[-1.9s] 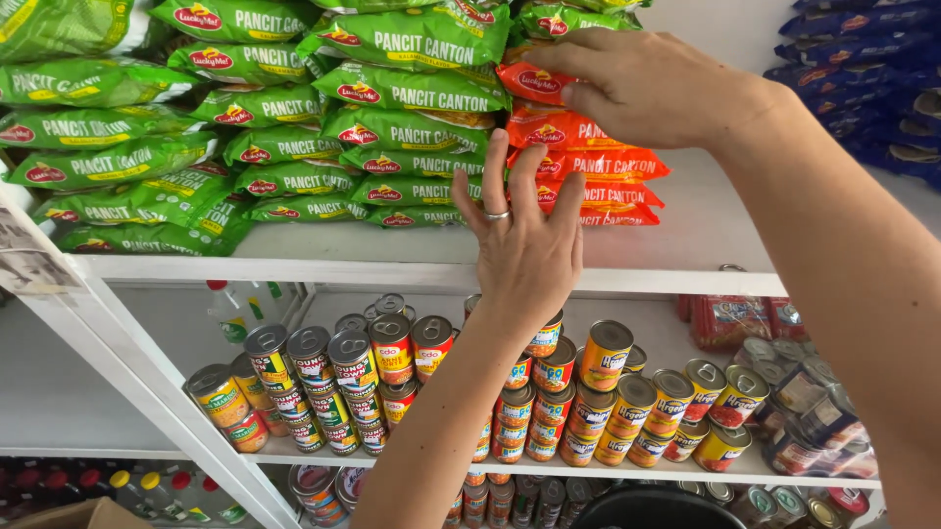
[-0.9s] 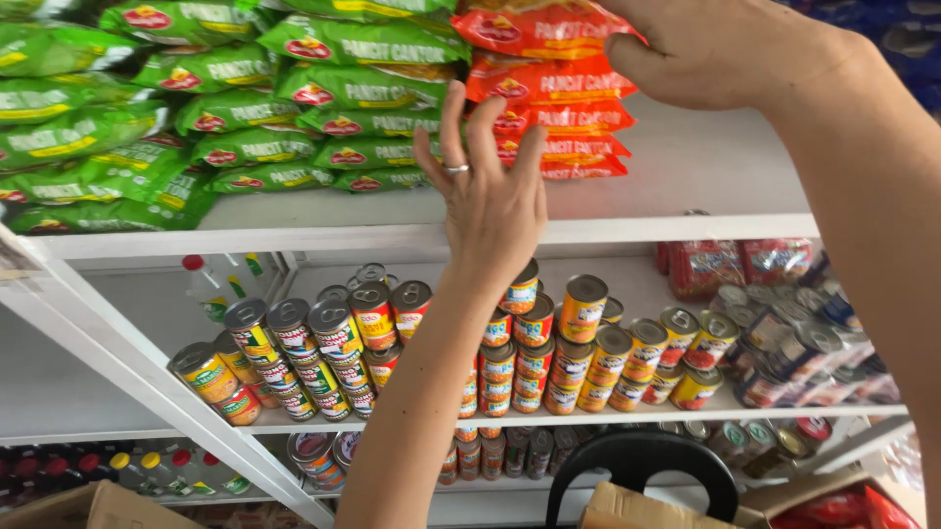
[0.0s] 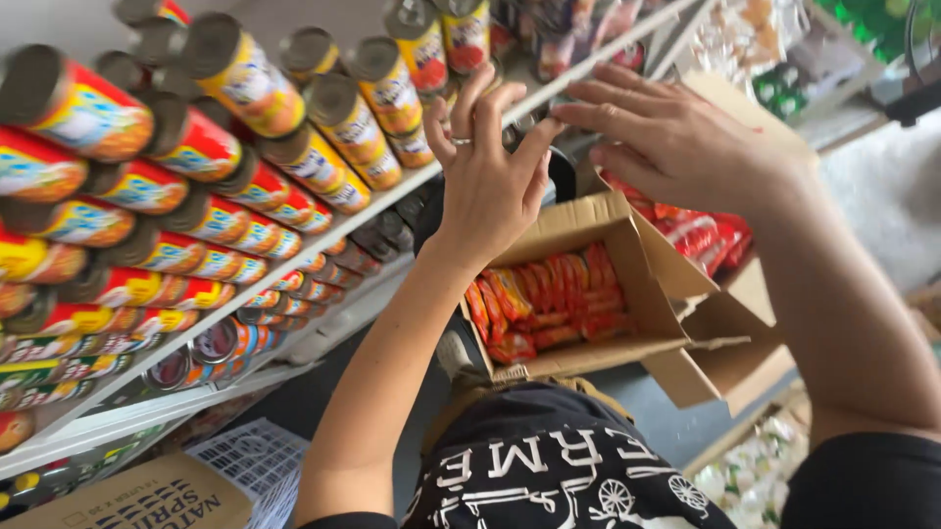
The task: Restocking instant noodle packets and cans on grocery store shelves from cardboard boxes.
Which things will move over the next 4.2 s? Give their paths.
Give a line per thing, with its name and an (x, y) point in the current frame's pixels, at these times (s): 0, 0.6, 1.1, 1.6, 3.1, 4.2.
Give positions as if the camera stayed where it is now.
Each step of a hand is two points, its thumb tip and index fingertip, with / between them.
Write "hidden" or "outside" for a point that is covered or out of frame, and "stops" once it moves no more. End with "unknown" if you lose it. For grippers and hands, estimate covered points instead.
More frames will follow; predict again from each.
orange Pancit Canton noodle packet: hidden hidden (504, 276) (540, 267) (498, 225) (437, 166)
left hand: (544, 155)/(552, 130) (525, 257)/(537, 240) (498, 273)/(503, 255) (505, 263)/(507, 245) (419, 222)/(434, 209) (362, 250)/(333, 159)
right hand: (594, 158)/(560, 106) (567, 281)/(551, 271) (518, 324)/(512, 301) (543, 293)/(541, 269) (549, 188)/(554, 190) (560, 23)/(552, 31)

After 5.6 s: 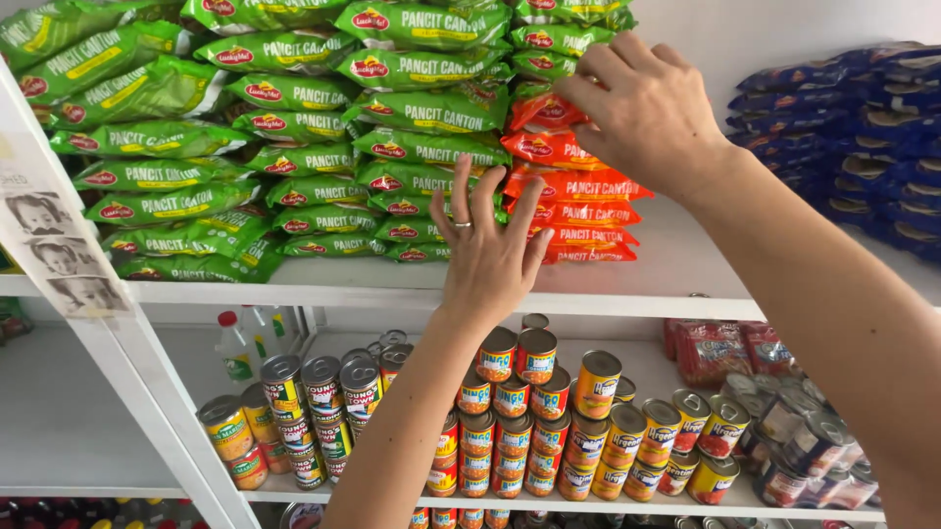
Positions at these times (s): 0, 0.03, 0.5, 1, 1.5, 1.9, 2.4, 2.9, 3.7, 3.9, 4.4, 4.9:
orange Pancit Canton noodle packet: (570, 110) (567, 109) (550, 96) (558, 98) (560, 110) (565, 112) (567, 109) (568, 111) (564, 109) (565, 106) (563, 103) (554, 107)
left hand: (550, 233)/(536, 183) (550, 233)/(536, 184) (549, 231)/(538, 191) (550, 231)/(540, 196) (546, 231)/(537, 197) (548, 233)/(539, 199) (538, 261)/(536, 263) (554, 257)/(555, 262) (541, 245)/(538, 247) (532, 245)/(529, 247) (556, 244)/(558, 239) (556, 250)/(564, 238)
right hand: (583, 127)/(572, 94) (582, 127)/(571, 93) (561, 117)/(547, 79) (554, 121)/(547, 82) (572, 126)/(556, 89) (579, 151)/(562, 92) (582, 168)/(563, 136) (582, 167)/(566, 138) (585, 213)/(552, 126) (585, 212)/(553, 122) (576, 197)/(548, 121) (562, 166)/(549, 100)

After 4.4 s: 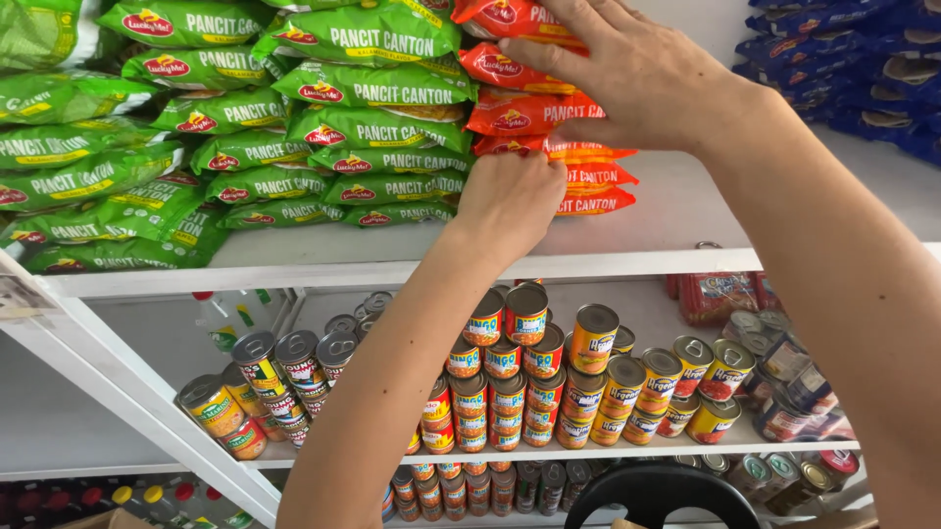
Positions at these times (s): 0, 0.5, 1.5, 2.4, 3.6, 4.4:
left hand: (537, 193)/(540, 188) (537, 202)/(545, 187) (556, 207)/(563, 198) (760, 525)/(792, 490) outside outside
right hand: (553, 139)/(509, 44) (534, 100)/(510, 14) (594, 151)/(584, 50) (791, 526)/(796, 465) outside outside

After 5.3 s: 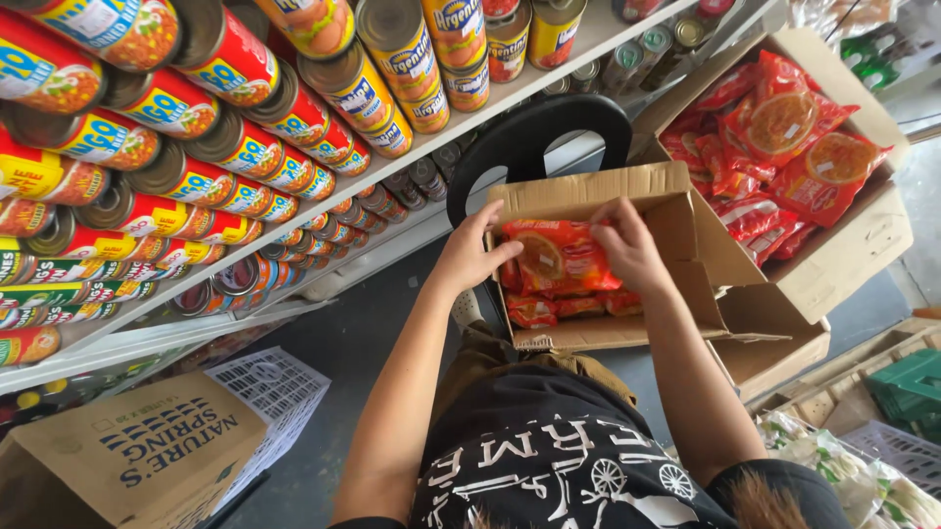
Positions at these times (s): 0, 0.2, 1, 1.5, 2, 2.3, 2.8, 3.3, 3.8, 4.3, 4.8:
orange Pancit Canton noodle packet: (559, 257) (543, 257) (521, 259) (526, 262) (527, 254) (500, 270) (336, 249) outside hidden hidden hidden
left hand: (521, 246)/(500, 200) (528, 246)/(527, 211) (440, 188)/(450, 197) (461, 183)/(456, 189) (408, 171)/(456, 178) (498, 231)/(495, 191) (384, 191)/(376, 142) (205, 206)/(250, 125) unknown
right hand: (592, 229)/(594, 224) (603, 194)/(605, 192) (591, 200)/(589, 189) (613, 187)/(608, 173) (627, 178)/(620, 163) (609, 169)/(604, 165) (525, 221)/(526, 233) (382, 276)/(326, 345) unknown

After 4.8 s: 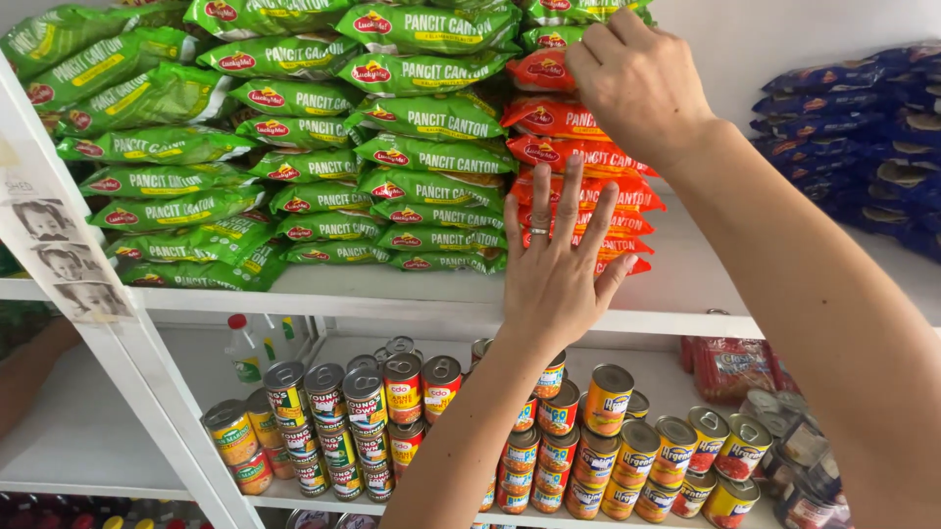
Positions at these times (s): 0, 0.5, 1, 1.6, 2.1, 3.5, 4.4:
left hand: (632, 256)/(612, 181) (628, 259)/(612, 186) (623, 260)/(610, 191) (696, 366)/(702, 305) outside outside outside
right hand: (596, 71)/(596, 67) (616, 94)/(583, 68) (636, 106)/(620, 94) (746, 334)/(721, 309) outside outside outside

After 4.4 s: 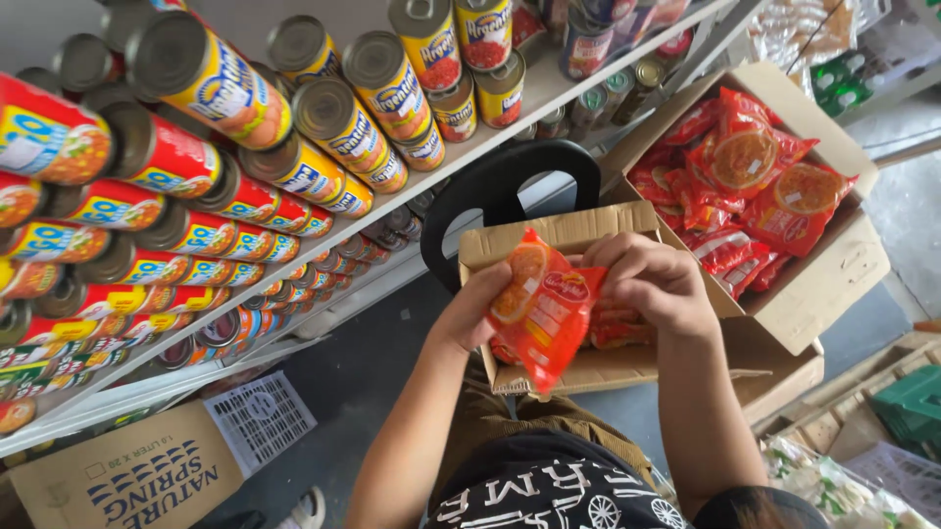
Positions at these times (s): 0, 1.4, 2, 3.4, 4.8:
orange Pancit Canton noodle packet: (544, 306) (518, 270) (468, 277) (431, 247) hidden
left hand: (506, 264)/(555, 259) (410, 241)/(430, 248) (353, 253)/(393, 230) (394, 283)/(394, 229) unknown
right hand: (603, 298)/(605, 309) (593, 248)/(599, 238) (584, 230)/(580, 232) (515, 149)/(529, 146) unknown

